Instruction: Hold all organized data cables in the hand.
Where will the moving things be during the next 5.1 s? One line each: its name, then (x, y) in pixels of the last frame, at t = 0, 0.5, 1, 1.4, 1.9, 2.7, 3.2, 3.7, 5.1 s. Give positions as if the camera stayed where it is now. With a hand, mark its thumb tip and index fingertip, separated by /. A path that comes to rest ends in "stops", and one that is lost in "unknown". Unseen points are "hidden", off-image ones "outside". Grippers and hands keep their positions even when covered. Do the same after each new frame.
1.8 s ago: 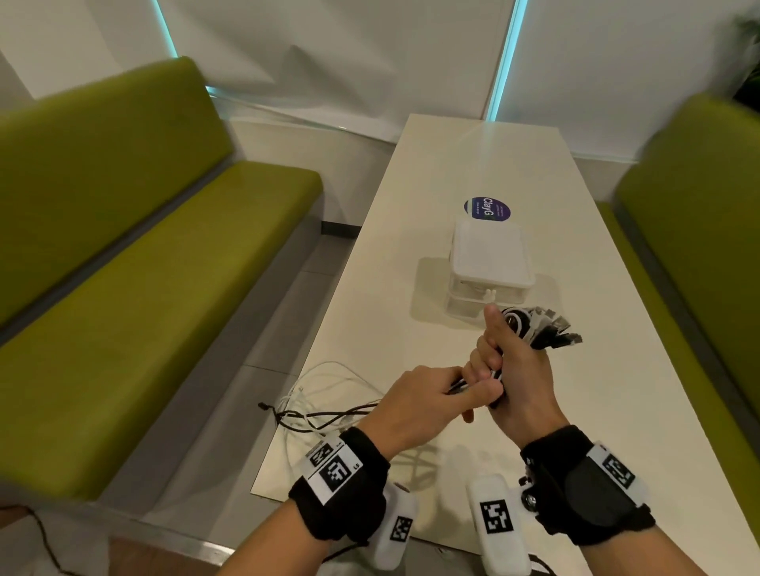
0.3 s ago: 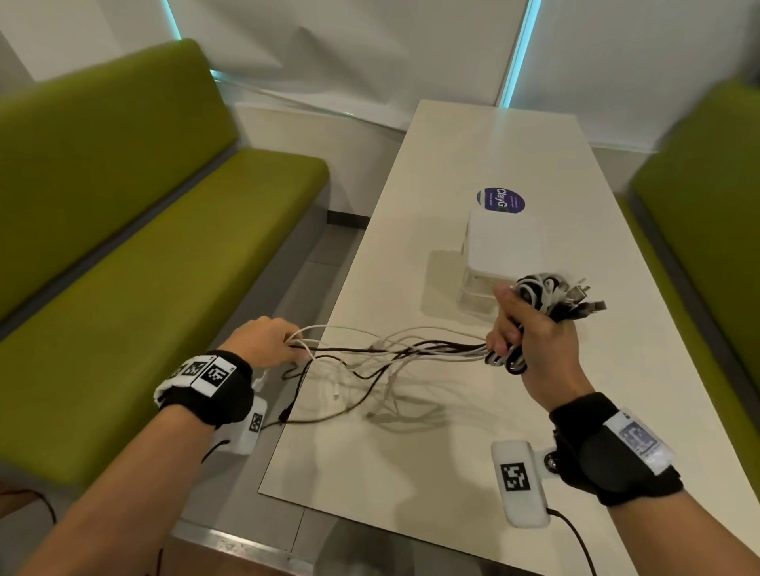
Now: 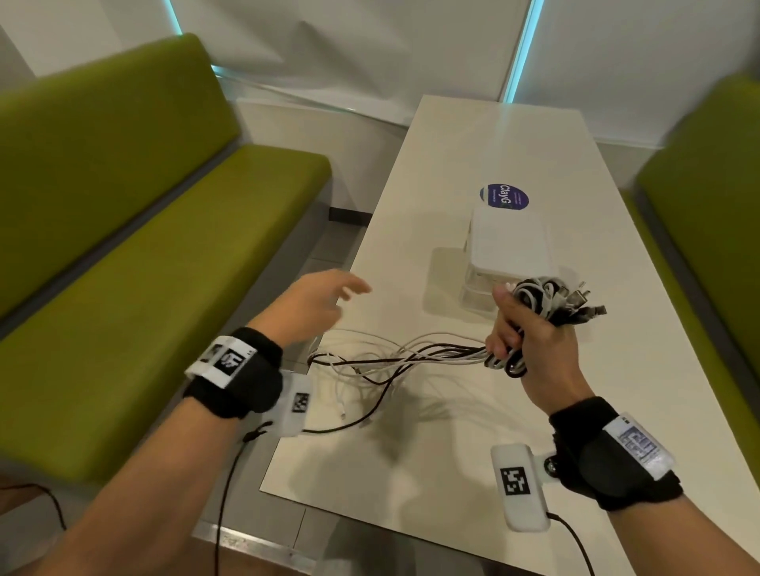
bundle of black and white data cables: (537, 318) (544, 325) (556, 312) (542, 326) (557, 313) (549, 320) (558, 319) (562, 323) (488, 385)
left hand: (336, 311)/(371, 291) (435, 377)/(405, 376) (367, 348)/(347, 358) (292, 324)/(317, 325) (323, 317)/(313, 327) (273, 325)/(287, 337) (514, 392)/(515, 351) (463, 383)/(429, 392) (464, 351)/(449, 350)
right hand: (496, 291)/(516, 322) (503, 300)/(523, 326) (513, 283)/(524, 311) (499, 302)/(519, 332) (515, 283)/(536, 317) (503, 297)/(533, 337) (518, 284)/(533, 334) (515, 289)/(536, 334) (436, 388)/(449, 386)

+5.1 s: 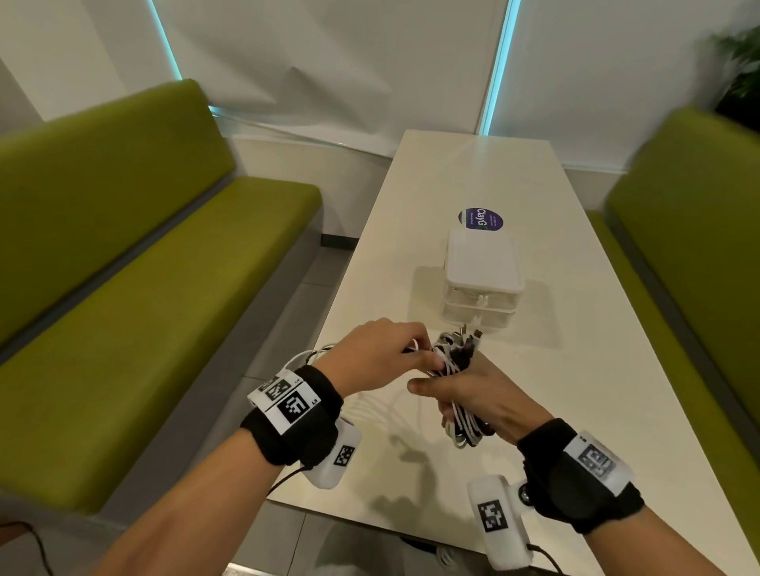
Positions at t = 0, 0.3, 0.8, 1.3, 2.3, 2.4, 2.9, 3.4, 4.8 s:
bundle of black and white data cables: (458, 382) (459, 381) (467, 380) (464, 375) (450, 375) (450, 375) (465, 345) (463, 361) (494, 337)
left hand: (437, 353)/(424, 353) (434, 371)/(425, 361) (426, 354)/(404, 375) (419, 333)/(415, 371) (427, 354)/(441, 364) (431, 348)/(444, 361) (430, 311)/(460, 315) (468, 418)/(458, 392) (427, 357)/(440, 372)
right hand: (413, 386)/(424, 384) (419, 378)/(424, 387) (416, 360)/(443, 384) (431, 345)/(425, 344) (413, 346)/(409, 330) (416, 345)/(408, 332) (444, 306)/(437, 314) (436, 331)/(420, 334) (476, 316)/(481, 309)

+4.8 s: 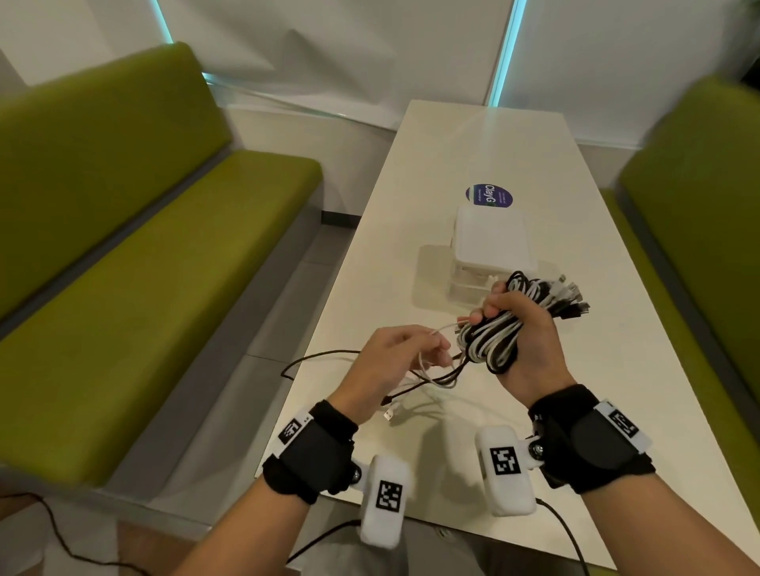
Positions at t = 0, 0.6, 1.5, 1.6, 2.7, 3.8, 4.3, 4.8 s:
bundle of black and white data cables: (507, 321) (515, 318) (509, 328) (509, 329) (470, 350) (477, 359) stops
left hand: (436, 340)/(449, 356) (402, 351)/(384, 364) (499, 387)/(496, 339) (494, 390)/(488, 373) (455, 372)/(439, 365) (443, 342)/(405, 338) (431, 328)/(441, 310) (417, 308)/(425, 341)
right hand: (488, 298)/(495, 291) (494, 297)/(502, 287) (485, 313)/(492, 313) (481, 313)/(483, 305) (427, 354)/(415, 325) (432, 358)/(454, 373) (449, 366)/(459, 366) (452, 364)/(458, 366)

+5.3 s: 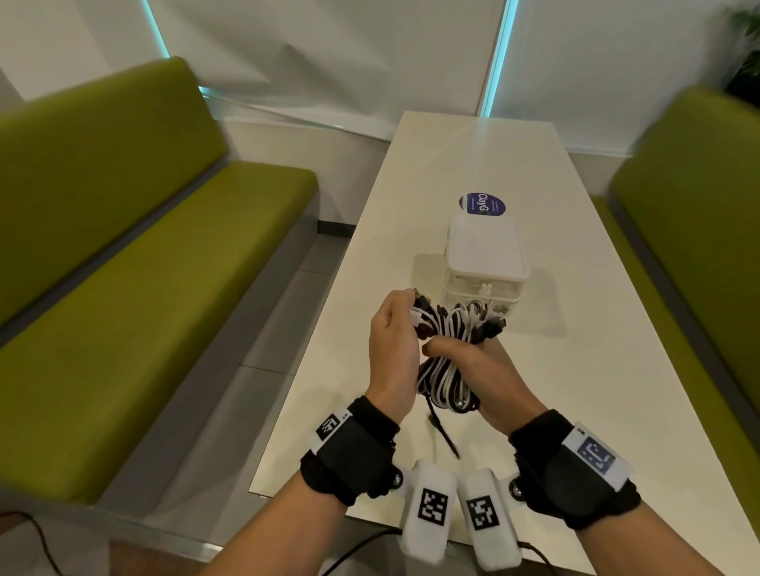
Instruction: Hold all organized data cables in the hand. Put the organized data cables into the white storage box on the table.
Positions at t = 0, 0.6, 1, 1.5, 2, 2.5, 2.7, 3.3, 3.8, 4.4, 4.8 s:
bundle of black and white data cables: (454, 354) (466, 356) (489, 335) (480, 340) (484, 340) (497, 343) (495, 351) (528, 270) (530, 321) (539, 399) (541, 401)
white storage box: (486, 260) (486, 260) (486, 260) (486, 260) (486, 260) (486, 260) (486, 260) (486, 260) (492, 279) (492, 345) (496, 352)
clear plastic drawer: (481, 303) (481, 303) (481, 303) (481, 303) (481, 303) (481, 303) (481, 303) (476, 294) (481, 328) (482, 428) (488, 443)
left hand: (413, 296)/(431, 309) (429, 297)/(451, 291) (417, 286)/(426, 270) (439, 380)/(450, 383) (445, 345)/(461, 323) (471, 349)/(491, 337) (456, 339)/(483, 343) (484, 308)/(469, 310) (485, 330)/(468, 328) (495, 461)/(460, 464) (490, 467)/(470, 459)
right hand: (424, 349)/(419, 348) (430, 355)/(429, 350) (464, 329)/(473, 333) (450, 332)/(460, 340) (459, 325)/(460, 325) (468, 323)/(462, 320) (468, 333)/(462, 338) (507, 270)/(509, 273) (501, 321)/(503, 320) (508, 402)/(502, 382) (513, 401)/(501, 371)

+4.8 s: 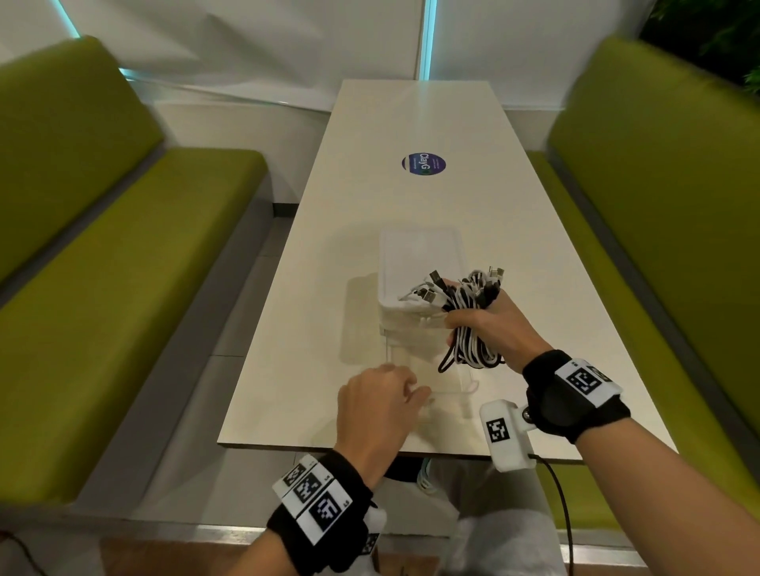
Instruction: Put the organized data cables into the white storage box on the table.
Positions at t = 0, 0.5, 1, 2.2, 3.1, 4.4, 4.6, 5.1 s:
bundle of black and white data cables: (469, 317) (466, 315) (417, 343) stops
clear plastic drawer: (429, 362) (430, 373) (426, 378) (427, 357) stops
left hand: (430, 380)/(416, 379) (420, 398)/(428, 398) (413, 395)/(420, 393) (426, 334)/(402, 361) (423, 337)/(401, 341) (427, 341)/(396, 339) (421, 349)/(396, 340) (420, 346)/(396, 349)
right hand: (445, 321)/(434, 297) (442, 322)/(437, 312) (422, 354)/(424, 352) (411, 360)/(423, 364) (400, 354)/(428, 340) (414, 385)/(431, 320) (407, 381)/(438, 320) (416, 389)/(439, 329)

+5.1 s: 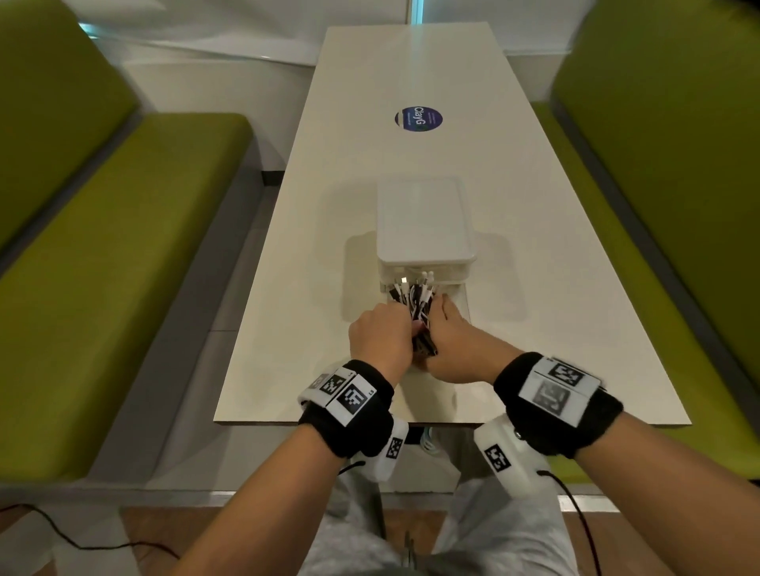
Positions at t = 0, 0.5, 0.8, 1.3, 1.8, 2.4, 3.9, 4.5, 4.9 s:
left hand: (419, 315)/(394, 319) (420, 314)/(397, 334) (414, 316)/(398, 329) (415, 313)/(400, 296) (410, 327)/(411, 320) (396, 319)/(400, 298) (420, 339)/(411, 292) (414, 329)/(419, 278) (412, 334)/(407, 316)
right hand: (415, 360)/(438, 296) (427, 348)/(435, 297) (413, 376)/(433, 296) (409, 366)/(434, 298) (424, 364)/(419, 295) (417, 371)/(410, 294) (431, 374)/(410, 293) (427, 375)/(406, 294) (437, 346)/(417, 292)

